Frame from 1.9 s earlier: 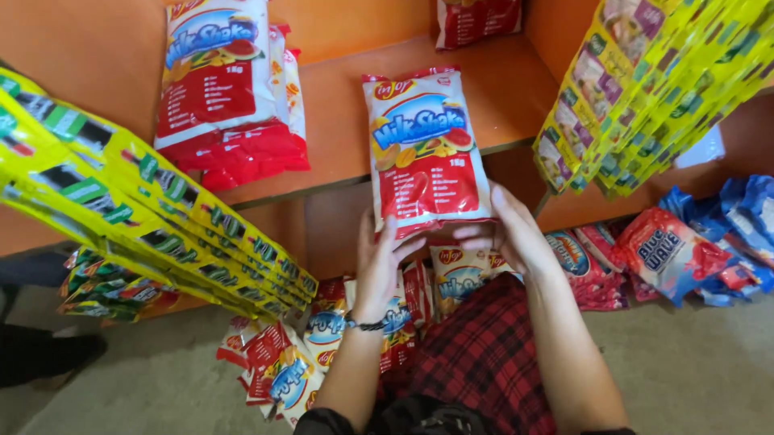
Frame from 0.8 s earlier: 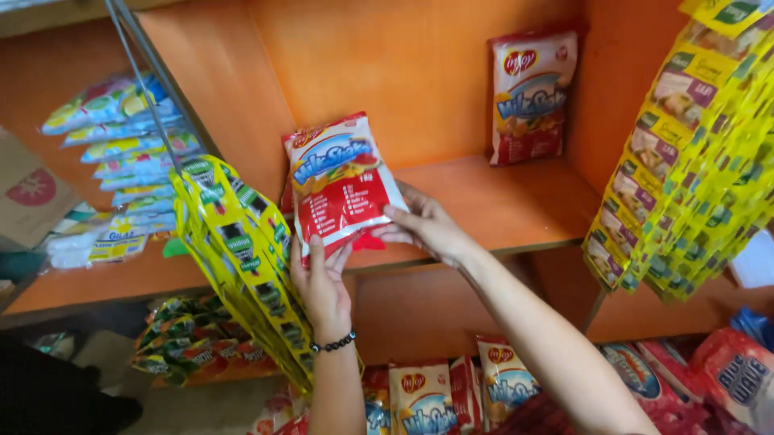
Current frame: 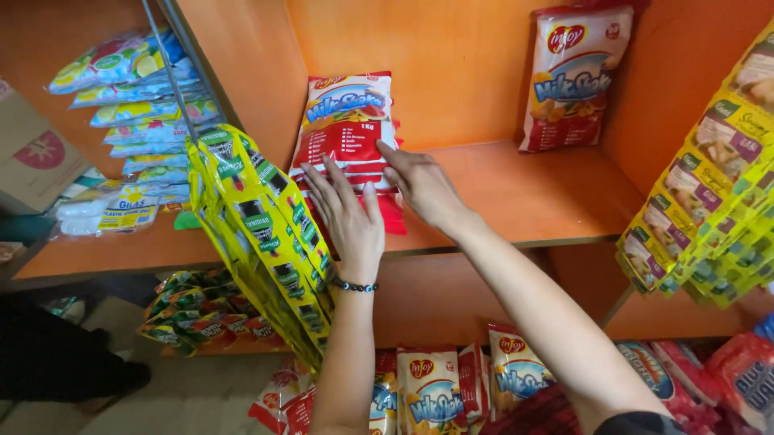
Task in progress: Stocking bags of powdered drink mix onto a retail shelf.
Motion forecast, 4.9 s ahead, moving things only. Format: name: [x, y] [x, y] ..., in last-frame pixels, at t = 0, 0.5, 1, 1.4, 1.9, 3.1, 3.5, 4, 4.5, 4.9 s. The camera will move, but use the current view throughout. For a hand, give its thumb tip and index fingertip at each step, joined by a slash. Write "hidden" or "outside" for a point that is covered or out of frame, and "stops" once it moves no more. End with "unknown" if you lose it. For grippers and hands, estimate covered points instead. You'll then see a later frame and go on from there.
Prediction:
red and white milk shake powder bag: [347, 128] [346, 128] [333, 149] stops
red and white milk shake powder bag: [572, 80] [572, 80] [572, 80] [588, 101] [569, 123] [534, 232] [521, 235] [495, 220] [484, 221] [485, 219]
left hand: [371, 184]/[324, 159] [369, 183]/[319, 162] [536, 165]/[524, 141] [558, 150]/[537, 138] [569, 170]/[539, 159] [517, 281]/[528, 252] [473, 284]/[493, 243] [488, 278]/[495, 252] [484, 275]/[490, 253] [526, 288]/[504, 266]
right hand: [388, 173]/[380, 142] [445, 221]/[446, 179] [581, 187]/[589, 165] [579, 162]/[614, 137] [594, 159]/[609, 153] [552, 299]/[552, 265] [602, 282]/[607, 244] [492, 168]/[507, 197] [533, 159]/[540, 190] [496, 188]/[508, 208]

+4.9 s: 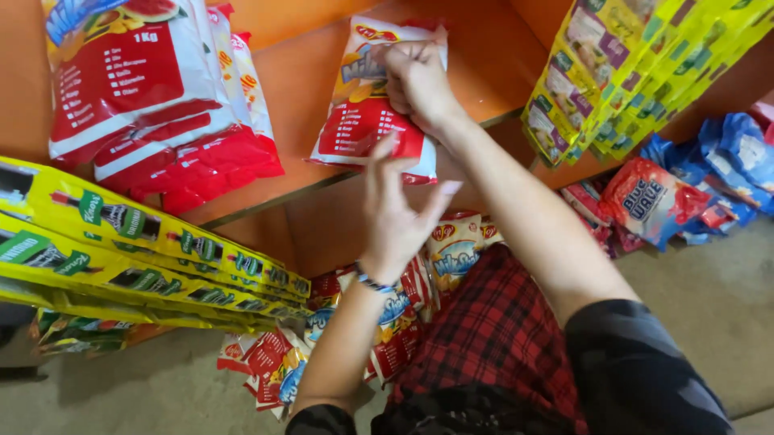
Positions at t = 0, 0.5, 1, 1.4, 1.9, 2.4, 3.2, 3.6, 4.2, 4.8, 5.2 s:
red and white milk shake powder bag: [379, 99] [406, 100] [423, 145] [431, 166] [455, 275] [458, 283] [245, 86] [78, 20] outside [138, 73] hidden
left hand: [438, 175]/[410, 154] [386, 143]/[367, 118] [373, 200]/[388, 209] [439, 236]/[421, 200] [448, 316]/[442, 295] [449, 320]/[441, 302] [225, 259]/[236, 176] [98, 114]/[98, 94] [188, 91]/[68, 59] [180, 67]/[80, 39] [221, 159]/[173, 144]
right hand: [384, 52]/[403, 77] [424, 109]/[451, 107] [494, 181]/[486, 212] [476, 215]/[466, 219] [485, 286]/[470, 268] [481, 287]/[469, 280] [361, 180]/[354, 108] [185, 75]/[206, 5] [201, 44]/[166, 26] [249, 99]/[191, 50] [376, 191]/[362, 170]

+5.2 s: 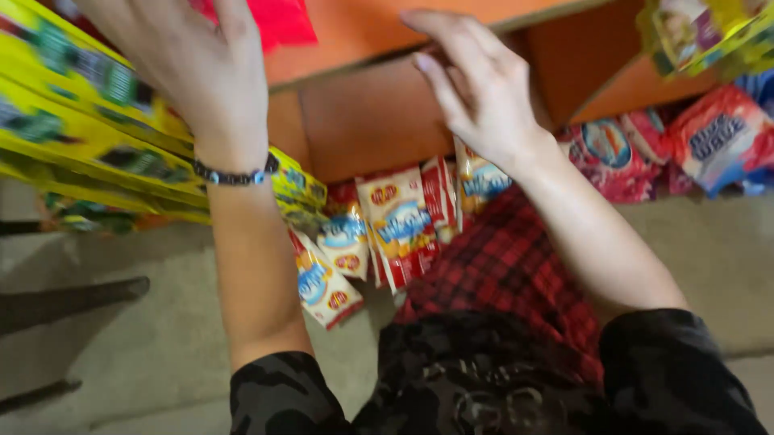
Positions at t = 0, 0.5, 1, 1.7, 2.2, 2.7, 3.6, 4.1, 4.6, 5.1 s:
red and white milk shake powder bag: [400, 226] [400, 226] [393, 219] [395, 220] [400, 208] [399, 206] [403, 214] [402, 229] [408, 226] [412, 96]
left hand: outside [382, 209]/[363, 189] [374, 250]/[364, 244] [397, 236]/[381, 239] [398, 226]/[376, 215] [383, 217]/[373, 196] [388, 221]/[387, 207] [400, 241]/[365, 209] [400, 254]/[390, 239] [391, 208]/[348, 152]
right hand: [419, 59]/[408, 23] [444, 197]/[436, 191] [418, 226]/[416, 209] [422, 232]/[420, 208] [421, 214]/[427, 198] [422, 207]/[428, 169] [421, 206]/[425, 191] [422, 234]/[417, 209] [448, 233]/[447, 202] [475, 208]/[471, 190]

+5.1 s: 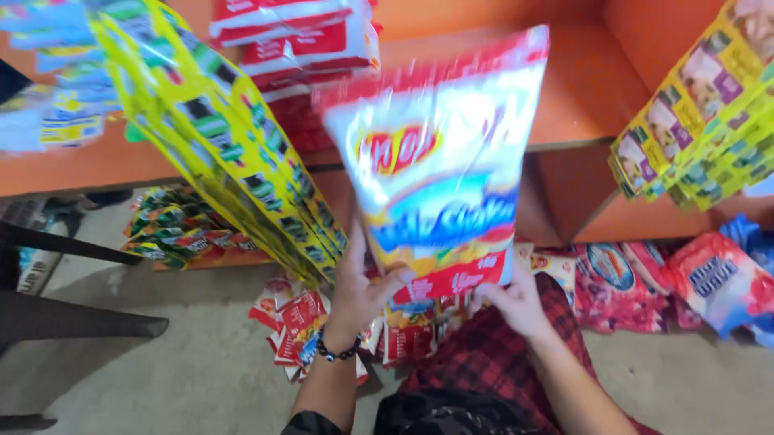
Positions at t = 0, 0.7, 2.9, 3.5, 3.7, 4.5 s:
red and white milk shake powder bag: [438, 187] outside hidden hidden hidden hidden
red and white milk shake powder bag: [409, 324] [409, 324] [409, 324] [402, 298] [403, 294] [402, 289]
left hand: [410, 265]/[384, 217] [255, 57]/[251, 37] [361, 184]/[327, 158] [385, 316]/[380, 311] [390, 309]/[377, 304] [404, 299]/[389, 290]
right hand: [480, 288]/[478, 272] [348, 5]/outside unknown

